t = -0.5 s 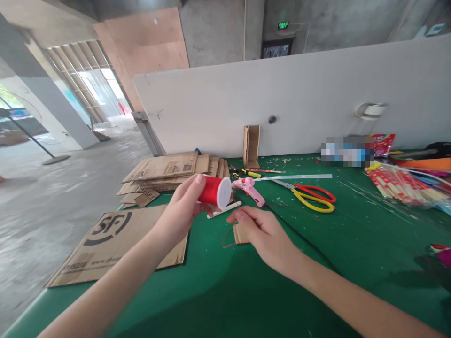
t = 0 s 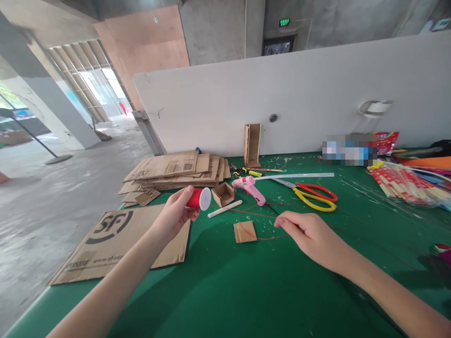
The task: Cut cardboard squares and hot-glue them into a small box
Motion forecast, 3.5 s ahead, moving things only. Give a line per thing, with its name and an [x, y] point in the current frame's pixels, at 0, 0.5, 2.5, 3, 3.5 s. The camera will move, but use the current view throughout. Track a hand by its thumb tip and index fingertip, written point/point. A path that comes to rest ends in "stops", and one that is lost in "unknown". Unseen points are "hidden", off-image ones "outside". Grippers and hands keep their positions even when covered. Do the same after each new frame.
red thread spool: [199, 199] [197, 203] [222, 189] [217, 184] [211, 177]
red and yellow scissors: [308, 194] [308, 194] [349, 157] [392, 196] [264, 261]
left hand: [193, 185]/[197, 196] [194, 190]/[198, 197] [226, 198]/[227, 188] [221, 188]/[220, 177] [214, 181]/[212, 170]
right hand: [279, 219]/[278, 233] [301, 238]/[295, 247] [332, 165]/[345, 170] [411, 171]/[361, 185] [258, 262]/[242, 298]

